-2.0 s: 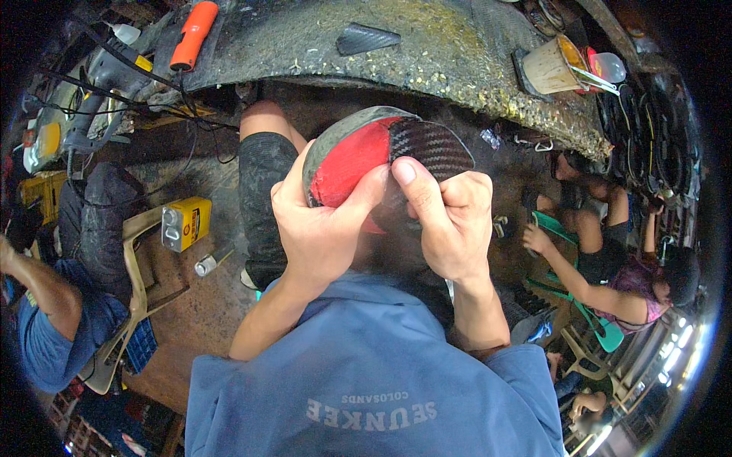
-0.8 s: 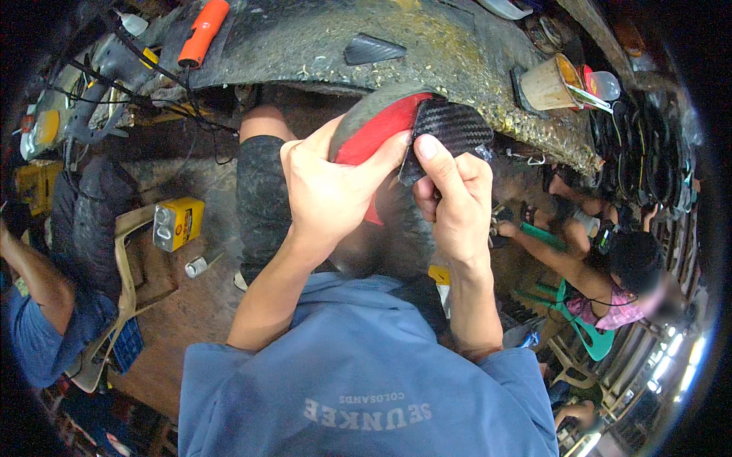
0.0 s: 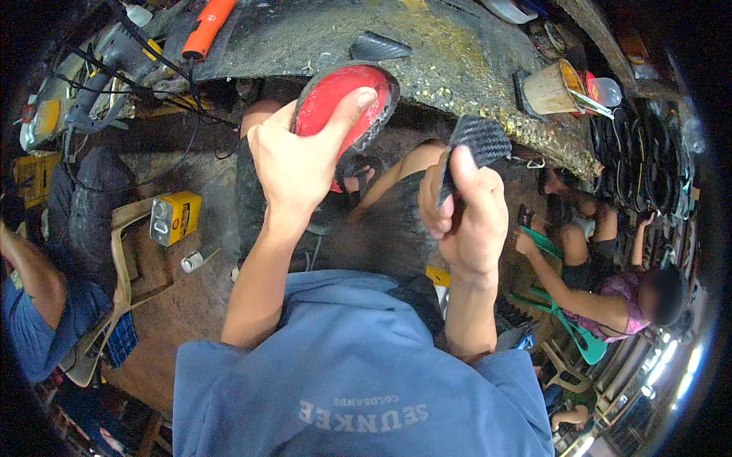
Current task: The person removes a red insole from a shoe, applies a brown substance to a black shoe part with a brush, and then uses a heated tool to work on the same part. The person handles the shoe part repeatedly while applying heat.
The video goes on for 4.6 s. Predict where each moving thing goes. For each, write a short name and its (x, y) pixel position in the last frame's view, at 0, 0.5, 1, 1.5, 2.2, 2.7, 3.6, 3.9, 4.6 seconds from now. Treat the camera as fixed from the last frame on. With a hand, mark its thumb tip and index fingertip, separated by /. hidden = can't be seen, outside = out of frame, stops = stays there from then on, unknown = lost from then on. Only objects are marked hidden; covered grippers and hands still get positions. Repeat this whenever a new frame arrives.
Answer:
red and black shoe sole: (337, 143) (352, 158) (349, 171) (321, 189) (348, 151) (347, 152) (354, 148) (372, 180) (484, 174)
black carbon-pattern shoe piece: (476, 145) (471, 158) (493, 135) (436, 44) stops
left hand: (358, 96)/(342, 98) (359, 107)/(361, 99) (344, 125)/(349, 109) (314, 142)/(319, 129) (370, 145)/(356, 115) (368, 148)/(372, 139) (365, 140)/(373, 128) (383, 149)/(373, 139) (352, 167)/(341, 159)
right hand: (464, 145)/(450, 213) (471, 140)/(461, 207) (471, 125)/(452, 117) (425, 49)/(445, 39) (375, 147)/(381, 121) (379, 163)/(390, 131) (384, 164)/(393, 137) (391, 173)/(400, 151) (540, 143)/(527, 135)

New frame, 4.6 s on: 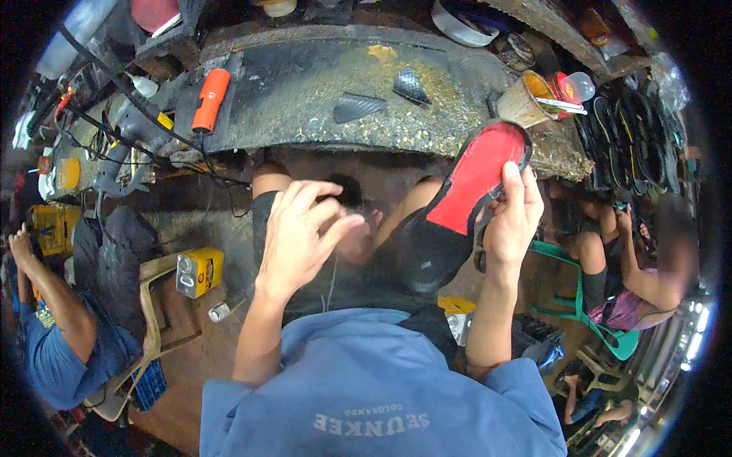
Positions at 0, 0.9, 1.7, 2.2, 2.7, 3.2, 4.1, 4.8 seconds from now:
red and black shoe sole: (460, 206) (394, 86) (312, 100) (312, 100) (312, 100) (312, 100) (322, 139) outside
black carbon-pattern shoe piece: (411, 88) hidden (409, 92) (425, 179) (399, 182) (396, 190) hidden hidden
black carbon-pattern shoe piece: (357, 107) (267, 154) (310, 184) (345, 183) (357, 185) (363, 183) hidden hidden
left hand: (349, 217)/(339, 212) (256, 149)/(256, 134) (316, 194)/(312, 171) (340, 200)/(342, 171) (360, 216)/(352, 162) (358, 203)/(343, 164) (302, 181)/(322, 185) unknown
right hand: (512, 162)/(499, 158) (450, 135)/(439, 127) (414, 101)/(432, 96) (443, 162)/(444, 143) (414, 183)/(417, 139) (412, 191)/(404, 151) (379, 190)/(378, 201) outside/(350, 16)

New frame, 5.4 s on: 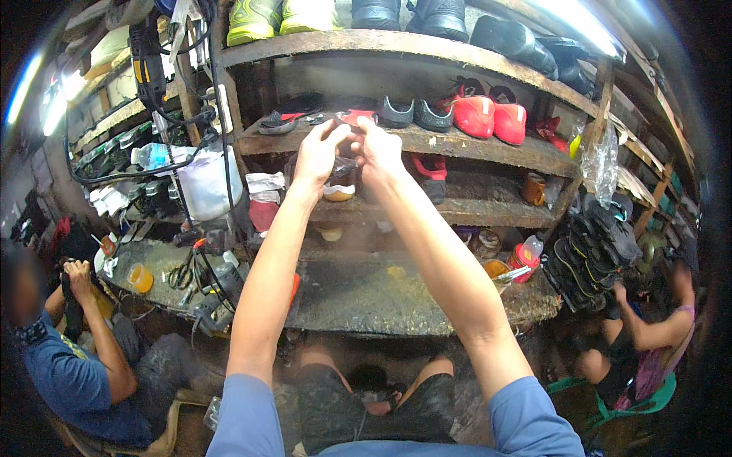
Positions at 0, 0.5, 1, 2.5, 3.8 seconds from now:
black carbon-pattern shoe piece: hidden hidden hidden (385, 346) (363, 378)
left hand: (344, 126)/(338, 122) (348, 151)/(340, 145) (344, 284)/(352, 305) (372, 348)/(379, 337) (352, 380)/(356, 375)
right hand: (360, 119)/(355, 126) (369, 127)/(367, 151) (388, 298)/(387, 289) (506, 270)/(508, 272) (516, 261)/(520, 263)

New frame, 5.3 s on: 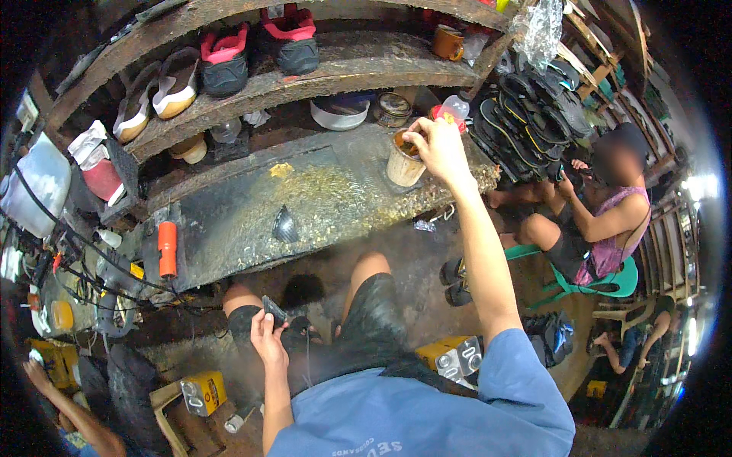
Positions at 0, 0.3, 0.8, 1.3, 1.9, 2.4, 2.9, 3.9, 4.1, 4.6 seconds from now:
flat wooden glue brush: hidden hidden hidden hidden hidden hidden hidden (450, 138) (456, 143) (446, 185)
right hand: (407, 133)/(415, 131) (413, 137)/(423, 133) (442, 140)/(449, 141) (431, 137)/(436, 138) (440, 136)/(444, 137) (445, 133)/(452, 136) (423, 136)/(428, 136) (466, 124)/(463, 127) (479, 130)/(472, 134) (451, 175)/(451, 176)

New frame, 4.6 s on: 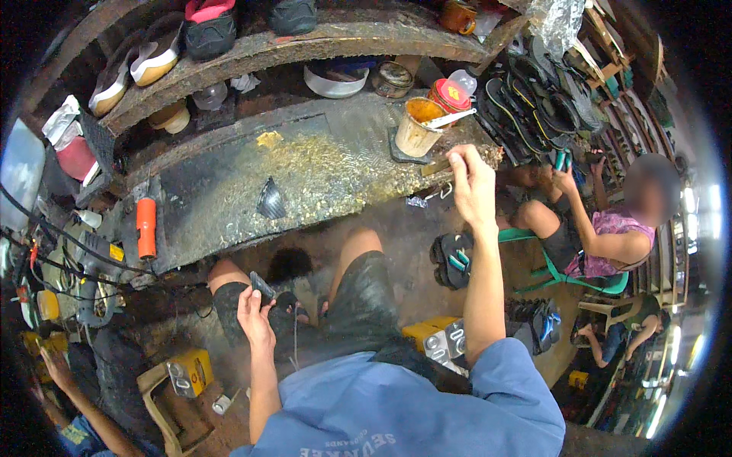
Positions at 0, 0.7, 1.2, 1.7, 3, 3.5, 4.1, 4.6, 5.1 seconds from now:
black carbon-pattern shoe piece: (263, 288) (285, 274) (268, 281) (266, 301) (266, 301) (267, 302) (273, 304) (273, 301) (282, 304)
flat wooden glue brush: (448, 163) (452, 179) (342, 239) (325, 262) (328, 301) (332, 312) (332, 280) (337, 302) (345, 262)
left hand: (255, 292)/(256, 287) (278, 284)/(278, 265) (258, 292)/(264, 271) (262, 309)/(266, 287) (259, 307)/(264, 288) (260, 307)/(264, 286) (260, 307)/(269, 287) (260, 305)/(268, 285) (270, 312)/(276, 292)
right hand: (455, 153)/(454, 154) (447, 179)/(447, 175) (344, 238)/(334, 225) (316, 271)/(311, 256) (315, 306)/(306, 298) (321, 318)/(310, 314) (325, 293)/(319, 284) (328, 306)/(321, 298) (337, 280)/(336, 263)

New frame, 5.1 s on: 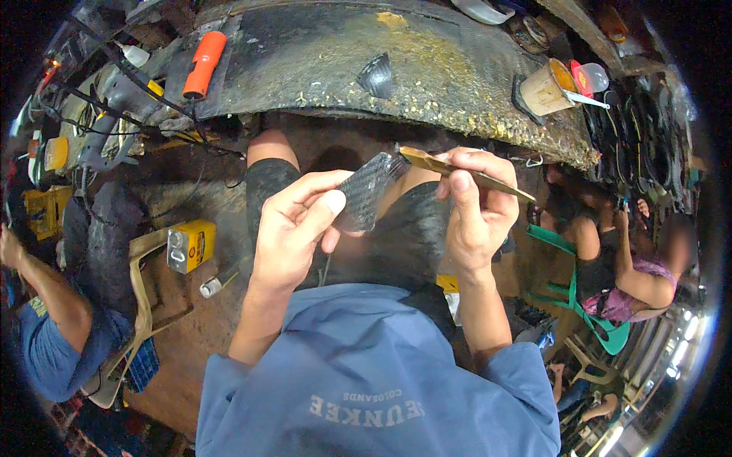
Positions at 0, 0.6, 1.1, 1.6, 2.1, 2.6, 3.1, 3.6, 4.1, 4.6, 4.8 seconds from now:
black carbon-pattern shoe piece: (376, 77) (376, 77) (376, 77) (376, 77) (376, 77) (392, 74) (386, 126) (373, 134) (379, 155) (384, 177) (386, 184)
black carbon-pattern shoe piece: (368, 191) (346, 175) (320, 181) (324, 150) (330, 64) stops
flat wooden glue brush: (463, 174) (513, 140) (572, 83) (582, 88) (570, 89) (572, 87) (588, 101) (598, 129) (534, 139) (467, 156) (469, 157)
left hand: (338, 198)/(352, 177) (315, 185)/(328, 166) (301, 194)/(308, 179) (311, 156)/(309, 136) (320, 59)/(313, 40) (393, 85)/(374, 67) (375, 128)/(372, 107) (347, 135)/(354, 119) (355, 147)/(366, 117) (369, 168)/(371, 128) (371, 174)/(375, 133)
right hand: (443, 189)/(453, 170) (526, 137)/(523, 123) (564, 83)/(568, 83) (572, 79)/(577, 80) (558, 85)/(564, 94) (557, 81)/(563, 86) (606, 104)/(600, 102) (610, 127)/(605, 128) (560, 140)/(543, 133) (497, 145)/(478, 138) (496, 148)/(480, 139)

